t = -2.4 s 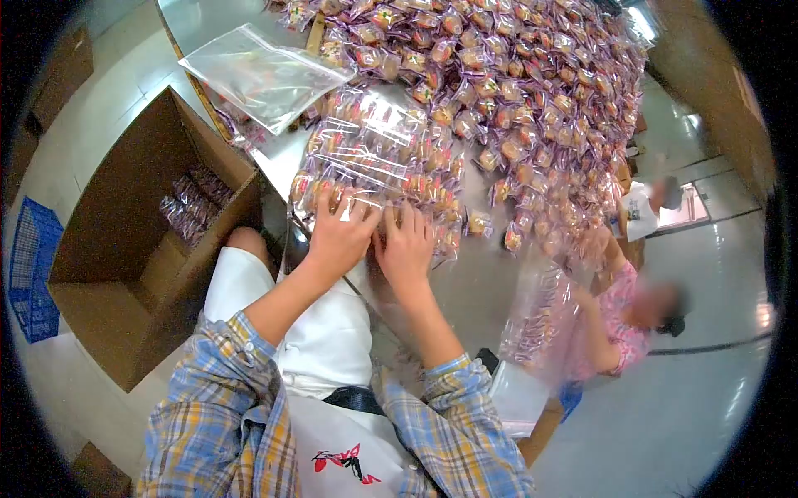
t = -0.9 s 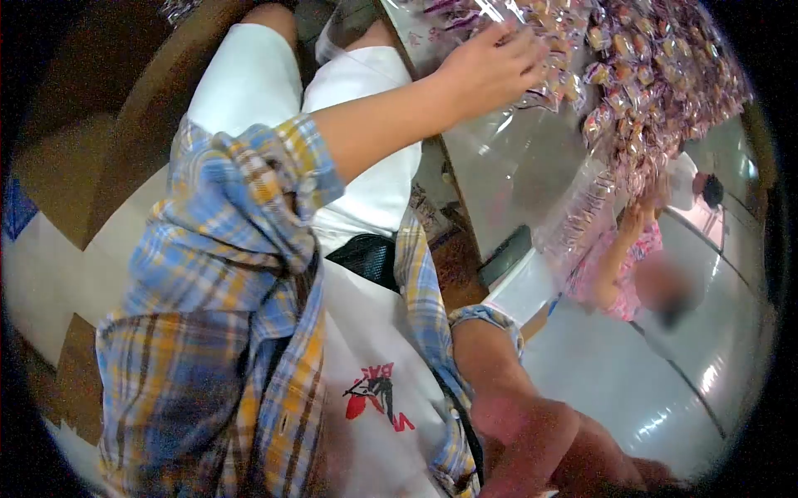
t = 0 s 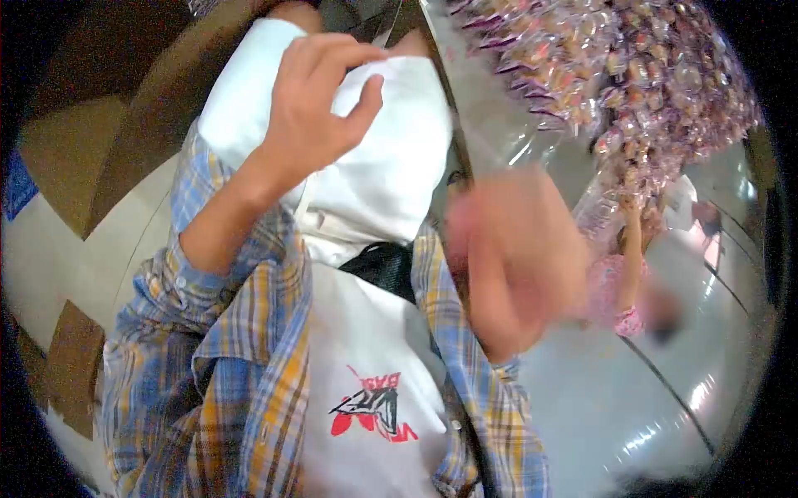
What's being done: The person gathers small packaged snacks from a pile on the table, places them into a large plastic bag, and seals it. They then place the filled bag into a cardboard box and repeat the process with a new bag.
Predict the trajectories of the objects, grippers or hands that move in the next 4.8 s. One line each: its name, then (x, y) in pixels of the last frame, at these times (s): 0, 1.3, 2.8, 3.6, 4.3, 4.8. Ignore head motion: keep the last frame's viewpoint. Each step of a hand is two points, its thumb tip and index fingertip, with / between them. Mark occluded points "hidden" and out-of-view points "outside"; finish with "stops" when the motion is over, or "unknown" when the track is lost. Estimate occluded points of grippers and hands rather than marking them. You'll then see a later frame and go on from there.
clear plastic bag filled with snacks: (530, 56) (550, 46) (622, 73) (595, 80) (590, 73) (587, 69)
left hand: (377, 72)/(381, 52) (461, 110)/(488, 78) (316, 63)/(346, 52) (303, 73)/(317, 75) (370, 83)/(359, 64) (352, 52)/(341, 63)
right hand: (451, 226)/(459, 211) (466, 203)/(466, 190) (535, 227)/(540, 225) (501, 251)/(507, 241) (392, 72)/(395, 45) (388, 38)/(384, 34)

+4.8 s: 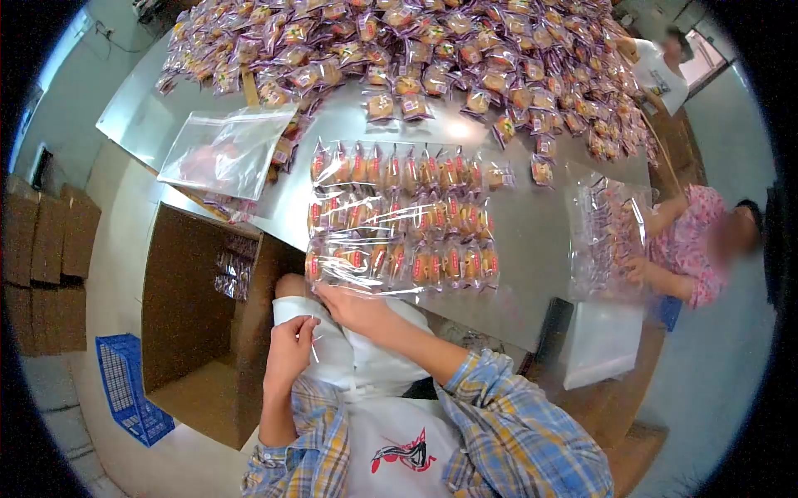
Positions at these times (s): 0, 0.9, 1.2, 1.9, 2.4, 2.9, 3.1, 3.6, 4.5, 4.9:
left hand: (312, 321)/(315, 323) (305, 325)/(311, 326) (278, 319)/(277, 313) (458, 289)/(457, 287) (449, 290)/(460, 267) (464, 285)/(473, 251) (473, 283)/(482, 250) (470, 271)/(474, 246) (398, 281)/(396, 249) (402, 259)/(401, 233)
right hand: (321, 300)/(322, 294) (376, 303)/(372, 294) (412, 326)/(412, 300) (428, 336)/(435, 307) (428, 335)/(436, 304) (428, 339)/(433, 301) (423, 334)/(429, 298) (419, 340)/(424, 305) (429, 330)/(434, 294) (424, 327)/(428, 296)

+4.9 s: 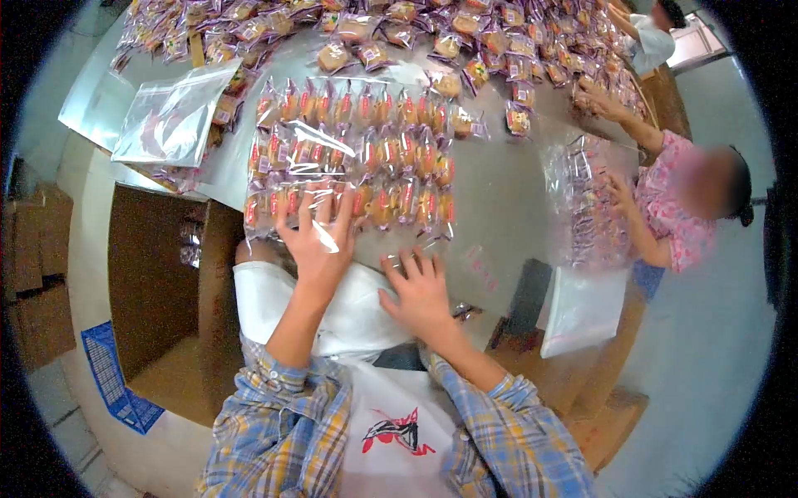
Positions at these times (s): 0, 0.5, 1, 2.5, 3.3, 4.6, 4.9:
clear plastic bag filled with snacks: (353, 159) (351, 155) (356, 155) (359, 160) (350, 188) stops
left hand: (352, 219)/(348, 190) (345, 273)/(353, 241) (256, 283)/(267, 276) (254, 171)/(245, 180) (251, 187)/(240, 200) (256, 194)/(240, 204) (254, 198)/(251, 202)
right hand: (381, 293)/(385, 258) (412, 286)/(401, 249) (464, 291)/(446, 283) (466, 178)/(469, 187) (456, 193)/(461, 207) (451, 197)/(459, 207) (449, 203)/(456, 213)

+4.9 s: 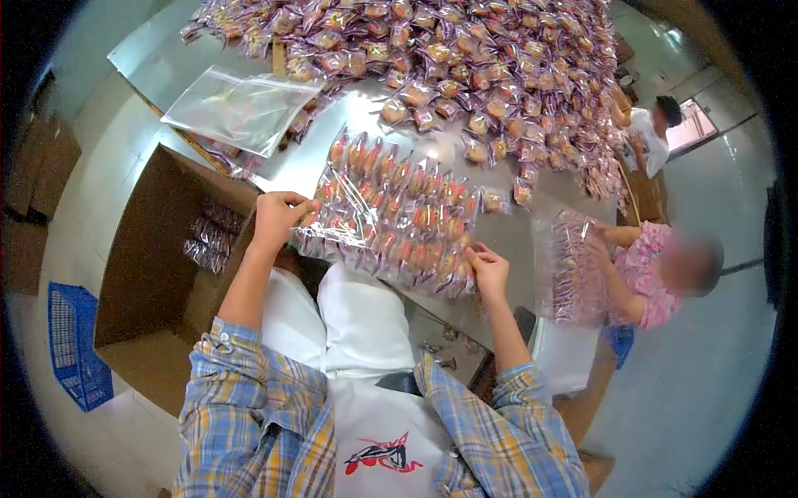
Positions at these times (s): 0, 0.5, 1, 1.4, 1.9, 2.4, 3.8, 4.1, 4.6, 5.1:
clear plastic bag filled with snacks: (393, 215) (392, 215) (399, 213) (397, 211) (401, 213) (396, 213) (387, 236) (384, 241) (339, 203) (108, 251)
left hand: (318, 202)/(309, 206) (313, 201)/(303, 196) (380, 206)/(332, 192) (398, 224)/(320, 179) (371, 209)/(318, 191) (308, 206)/(310, 199) (297, 255)/(295, 236) (305, 275)/(304, 254) (275, 337)/(284, 298) (131, 360)/(127, 303)
right hand: (467, 248)/(470, 258) (464, 247)/(466, 266) (433, 236)/(451, 258) (431, 232)/(450, 255) (457, 236)/(448, 246) (459, 251)/(459, 262) (429, 304)/(472, 274) (407, 313)/(417, 274) (424, 254)/(420, 211) (155, 276)/(160, 221)

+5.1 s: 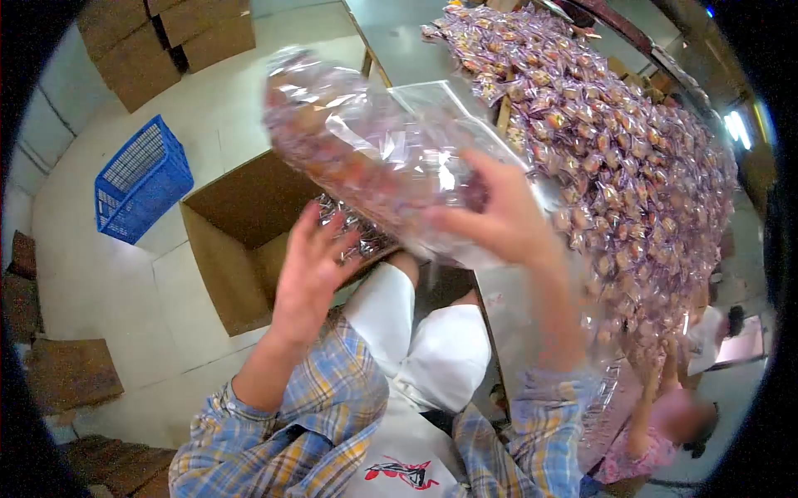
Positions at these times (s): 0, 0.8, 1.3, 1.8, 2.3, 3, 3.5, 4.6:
clear plastic bag filled with snacks: (380, 156) (260, 234) (252, 240) (288, 239) (292, 257) (309, 256) (311, 258) (355, 213)
left hand: (324, 259)/(319, 205) (245, 226)/(256, 229) (232, 203)/(249, 209) (299, 221)/(292, 225) (300, 247)/(285, 251) (291, 248)/(298, 252) (288, 223)/(292, 231) (351, 221)/(352, 211)
right hand: (433, 219)/(451, 183) (306, 311)/(301, 240) (276, 351)/(285, 261) (442, 248)/(449, 220) (482, 260)/(509, 230) (490, 277)/(514, 253) (484, 259)/(511, 241) (513, 302)/(534, 283)

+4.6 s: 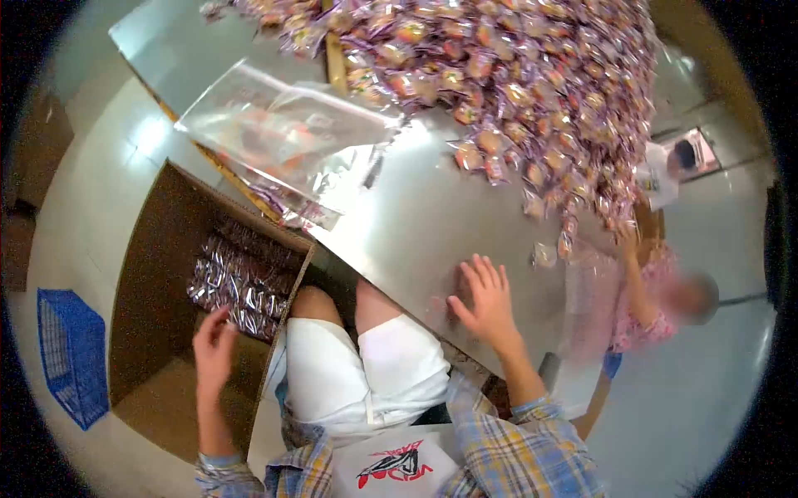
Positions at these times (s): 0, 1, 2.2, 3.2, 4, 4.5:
empty clear printed plastic bag: hidden (330, 126) (303, 59) (537, 295) (504, 305) (468, 283)
left hand: (232, 327)/(226, 308) (363, 158)/(351, 147) outside (491, 367)/(513, 374) (423, 378)/(407, 353) (428, 331)/(398, 286)
right hand: (452, 300)/(467, 265) (481, 249)/(498, 229) (480, 250)/(493, 231) (520, 346)/(492, 319) (460, 342)/(468, 312) (458, 321)/(478, 281)

